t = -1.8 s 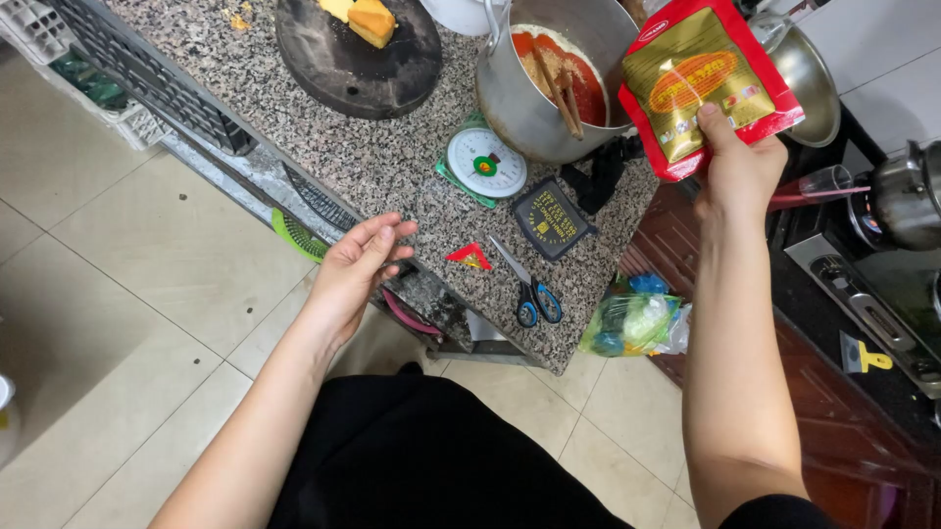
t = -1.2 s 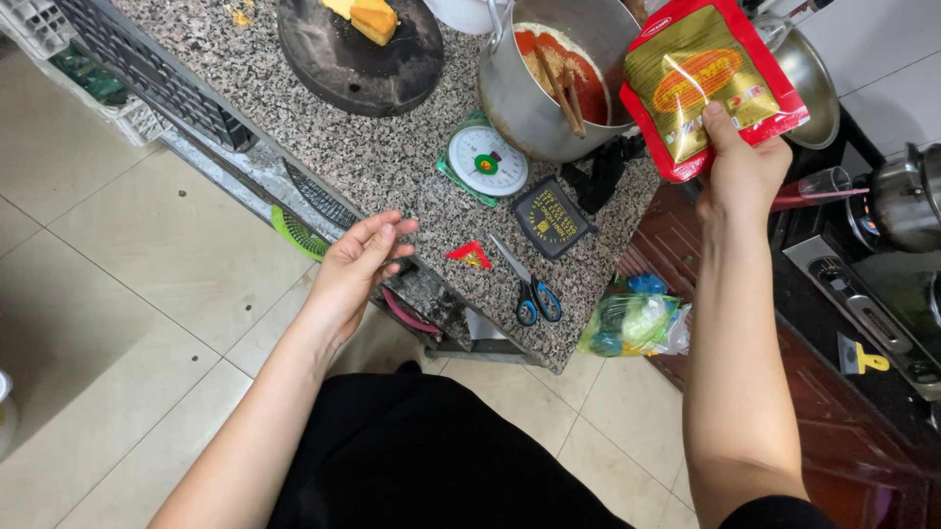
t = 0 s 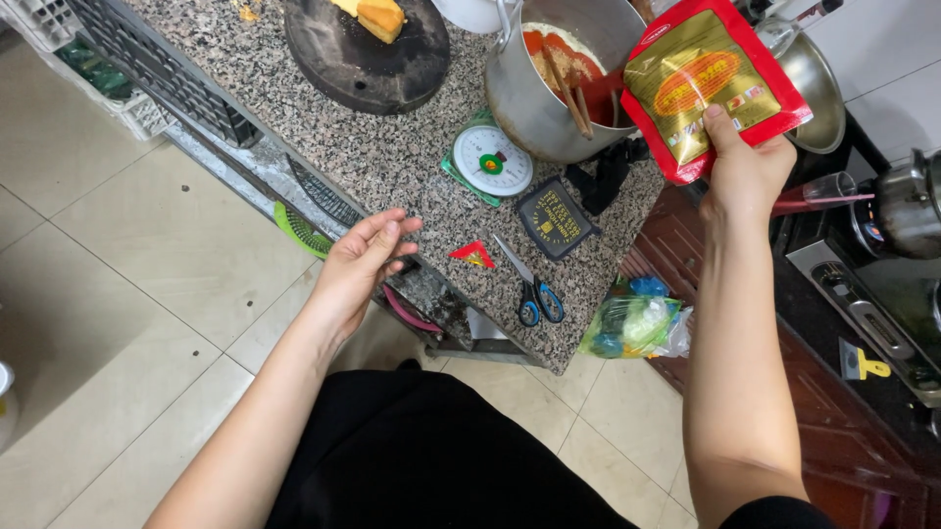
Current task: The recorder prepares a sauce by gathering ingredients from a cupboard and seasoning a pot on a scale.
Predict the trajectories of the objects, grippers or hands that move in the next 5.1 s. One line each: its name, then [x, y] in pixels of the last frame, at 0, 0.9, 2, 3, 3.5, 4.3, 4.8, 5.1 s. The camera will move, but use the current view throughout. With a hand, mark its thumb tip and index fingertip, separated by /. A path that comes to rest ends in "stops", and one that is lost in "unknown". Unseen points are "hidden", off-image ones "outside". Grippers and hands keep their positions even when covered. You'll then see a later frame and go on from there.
red and gold seasoning packet: [709, 85] [710, 86] [709, 84] [703, 89] [707, 84] [707, 84] [693, 99] [686, 101]
right hand: [714, 108]/[725, 93] [715, 106]/[733, 89] [714, 108]/[723, 94] [709, 114]/[719, 100] [711, 108]/[723, 95] [711, 107]/[723, 94] [691, 132]/[679, 123] [687, 140]/[680, 128]

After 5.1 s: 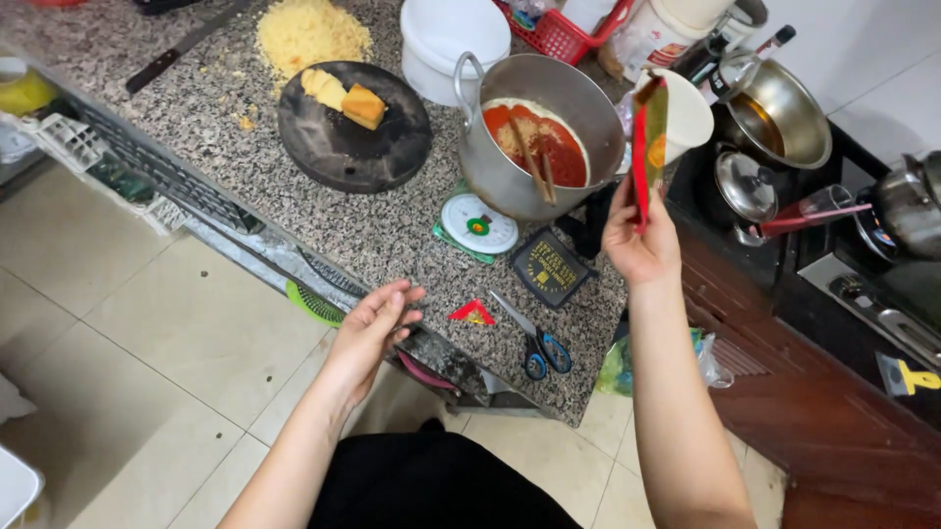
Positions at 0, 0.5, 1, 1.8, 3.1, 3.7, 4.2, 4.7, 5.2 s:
red and gold seasoning packet: [648, 144] [670, 145] [668, 140] [652, 154] [627, 300] [582, 148] hidden hidden hidden
left hand: [395, 295]/[410, 286] [396, 292]/[410, 283] [389, 295]/[404, 283] [407, 298]/[422, 289] [600, 299]/[602, 290] [375, 383]/[362, 368] [255, 443]/[243, 427] outside unknown
right hand: [656, 179]/[647, 169] [667, 160]/[686, 140] [667, 152]/[683, 139] [662, 164]/[658, 157] [621, 326]/[621, 308] [556, 165]/[560, 162] [307, 271]/[312, 266] outside unknown

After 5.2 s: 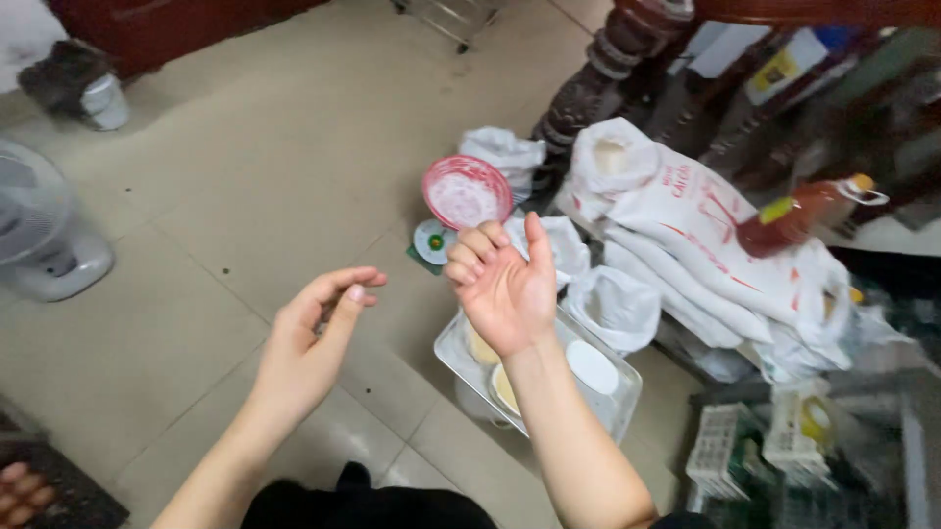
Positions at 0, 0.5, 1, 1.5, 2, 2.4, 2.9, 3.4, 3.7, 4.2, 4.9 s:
left hand: [362, 293]/[376, 276] outside outside outside outside outside outside outside outside outside outside
right hand: [534, 210]/[509, 248] [392, 6]/outside outside outside outside outside outside outside outside outside outside

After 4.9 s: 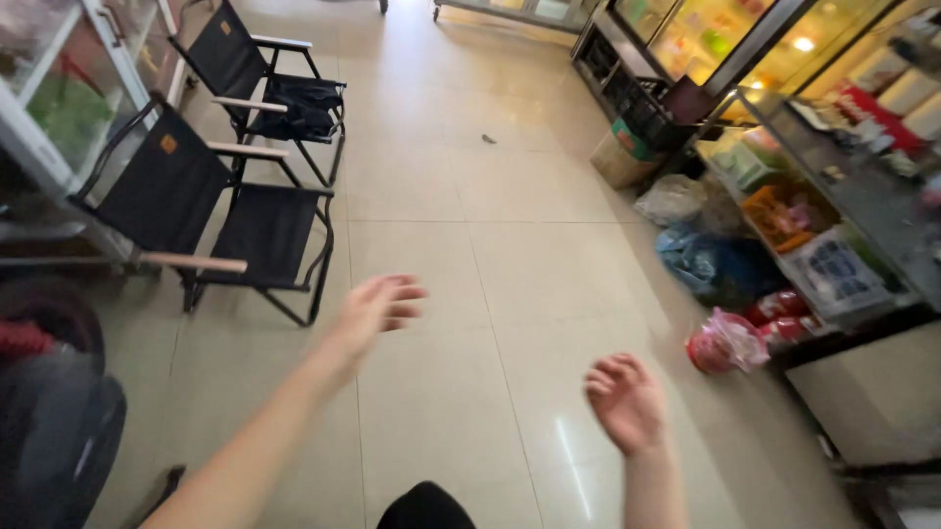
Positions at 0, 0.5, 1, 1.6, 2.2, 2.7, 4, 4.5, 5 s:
left hand: [394, 281]/[414, 283] [457, 97]/[464, 102] [487, 24]/[491, 33] outside outside outside unknown
right hand: [624, 358]/[625, 368] [573, 125]/[571, 130] [583, 65]/[581, 66] [609, 12]/[607, 12] outside outside outside outside outside

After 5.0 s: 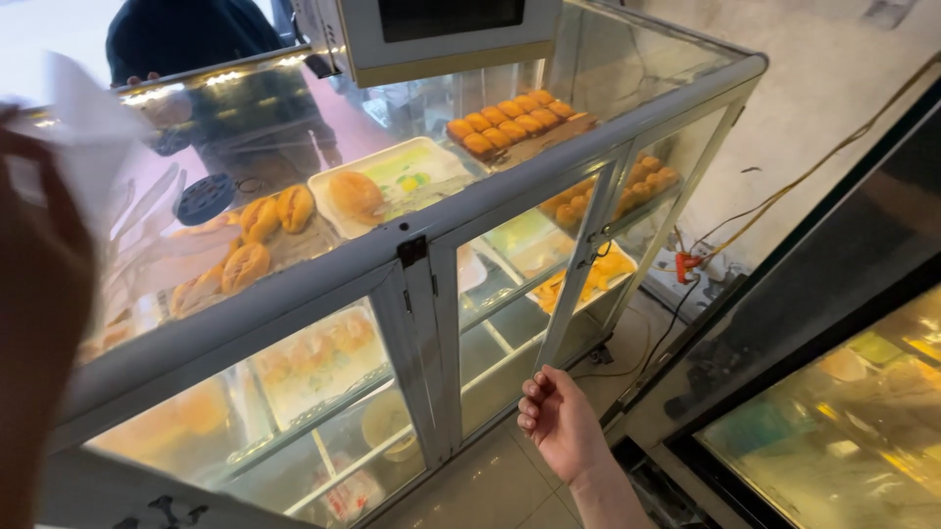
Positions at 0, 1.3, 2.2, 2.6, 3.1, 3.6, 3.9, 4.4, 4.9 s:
clear plastic bag: [85, 147] [573, 387] [559, 416] [583, 445] [569, 459] [584, 447] [590, 435] [602, 442] [584, 428]
left hand: [117, 196]/[105, 192] [531, 343]/[542, 363] [530, 379]/[521, 407] [550, 419]/[550, 413] [536, 392]/[528, 433] [576, 489]/[532, 485] [545, 439]/[544, 397] [550, 469]/[576, 459] [519, 425]/[550, 360]
right hand: [546, 370]/[546, 387] [709, 449]/[655, 402] [601, 444]/[613, 427] [639, 433]/[650, 421] [611, 462]/[595, 465] [581, 469]/[631, 405] [594, 476]/[638, 404] [622, 459]/[654, 408] [635, 468]/[619, 424]

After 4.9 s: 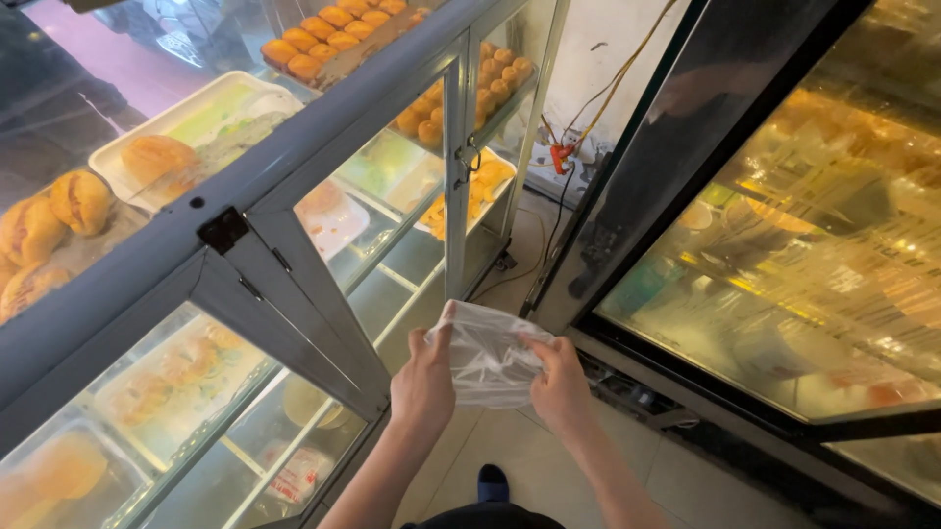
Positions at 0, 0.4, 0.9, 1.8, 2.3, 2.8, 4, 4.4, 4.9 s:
clear plastic bag: [493, 357] [483, 304] [468, 300] [444, 256] [456, 247] [472, 214] [482, 208] [468, 208] [471, 223]
metal-framed glass display case door: [501, 143] [501, 143] [501, 143] [503, 84] [564, 89] stops
small golden round pastry: hidden hidden hidden hidden [477, 123] [477, 123] [463, 173] [461, 199] [467, 230]
small golden round pastry: hidden hidden hidden hidden [488, 105] [488, 105] [474, 139] [481, 197] [479, 213]
left hand: [430, 377]/[444, 304] [418, 328]/[430, 269] [418, 302]/[417, 271] [407, 261]/[394, 231] [412, 245]/[399, 224] [429, 215]/[421, 195] [467, 220]/[450, 194] [461, 213]/[445, 186] [441, 235]/[438, 206]
right hand: [545, 376]/[524, 342] [537, 326]/[530, 311] [532, 254]/[524, 250] [477, 180]/[482, 161] [533, 223]/[572, 196] [468, 141]/[502, 94] [470, 151]/[468, 140] [483, 202]/[477, 186] [479, 236]/[481, 202]

